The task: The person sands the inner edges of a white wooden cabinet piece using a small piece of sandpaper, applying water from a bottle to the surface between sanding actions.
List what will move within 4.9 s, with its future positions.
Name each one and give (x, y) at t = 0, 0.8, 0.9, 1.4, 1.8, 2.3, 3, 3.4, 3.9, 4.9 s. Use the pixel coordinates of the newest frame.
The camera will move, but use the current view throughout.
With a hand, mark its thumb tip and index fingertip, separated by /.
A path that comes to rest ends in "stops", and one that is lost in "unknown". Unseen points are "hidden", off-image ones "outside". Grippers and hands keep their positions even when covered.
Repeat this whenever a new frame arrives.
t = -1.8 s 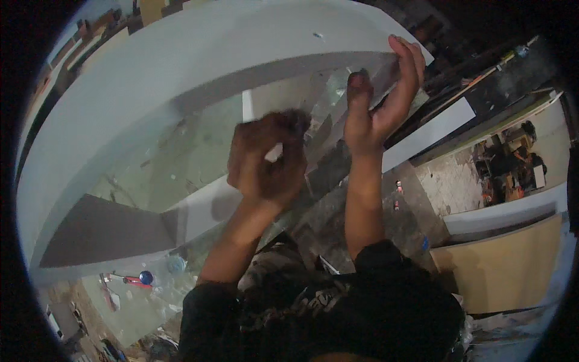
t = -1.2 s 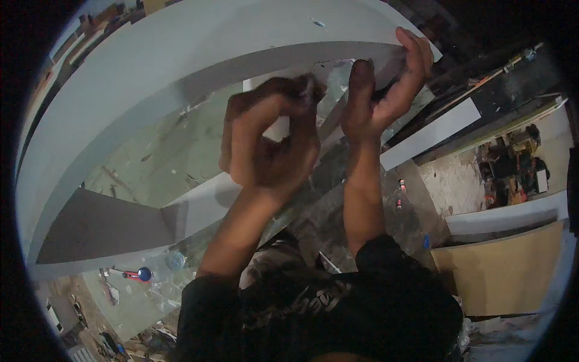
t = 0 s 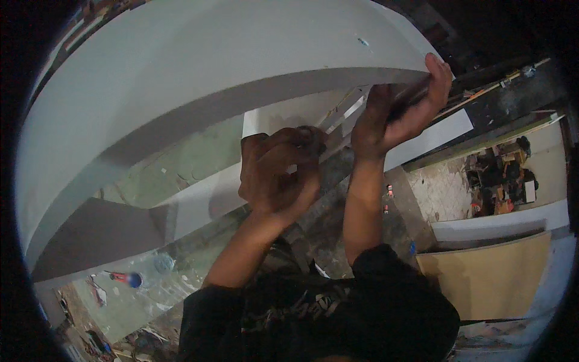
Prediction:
small piece of sandpaper: (313, 140) (341, 131) (333, 136) (328, 137) (333, 134) (336, 130) (318, 148) (354, 125) (353, 126) (354, 119)
left hand: (309, 146)/(307, 142) (320, 123)/(314, 129) (316, 131)/(311, 135) (312, 145)/(310, 139) (320, 123)/(310, 150) (325, 127)/(314, 142) (311, 147)/(301, 170) (327, 126)/(315, 142) (321, 124)/(309, 150) (327, 122)/(316, 133)

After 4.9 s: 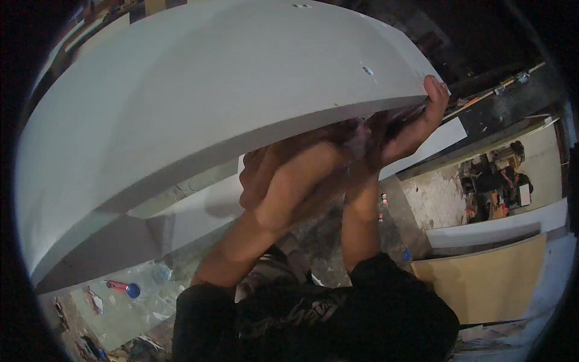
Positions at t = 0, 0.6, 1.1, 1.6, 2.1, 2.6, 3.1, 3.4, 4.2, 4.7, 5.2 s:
small piece of sandpaper: (358, 139) (353, 144) (353, 142) (348, 145) (352, 136) (354, 134) (303, 177) (352, 150) (350, 148) (356, 142) (276, 197)
left hand: (331, 141)/(322, 153) (344, 152)/(330, 148) (344, 148)/(330, 145) (333, 150)/(324, 153) (335, 143)/(324, 143) (338, 142)/(325, 143) (297, 173)/(292, 188) (329, 143)/(319, 166) (343, 157)/(328, 151) (336, 146)/(329, 143) (274, 197)/(273, 202)

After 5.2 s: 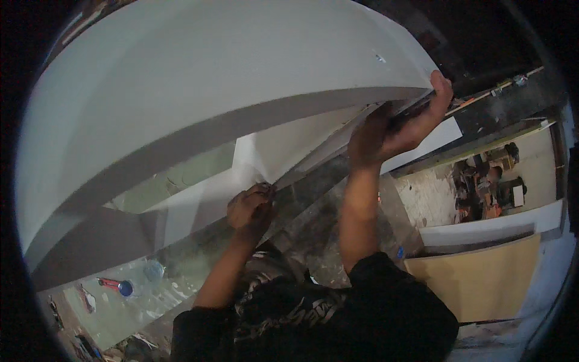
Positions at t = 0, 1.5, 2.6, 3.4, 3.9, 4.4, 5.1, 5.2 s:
small piece of sandpaper: (271, 190) (278, 186) (302, 170) (296, 167) (331, 144) (342, 122) (328, 150) (288, 176)
left hand: (268, 190)/(268, 195) (276, 185)/(272, 191) (286, 176)/(286, 180) (288, 166)/(287, 171) (312, 137)/(312, 147) (321, 132)/(320, 141) (305, 157)/(303, 172) (280, 177)/(279, 189)
right hand: (387, 92)/(437, 75) (378, 89)/(436, 71) (378, 88)/(438, 73) (372, 90)/(430, 71) (377, 92)/(430, 71) (377, 89)/(425, 70) (380, 92)/(433, 72) (379, 91)/(431, 71)

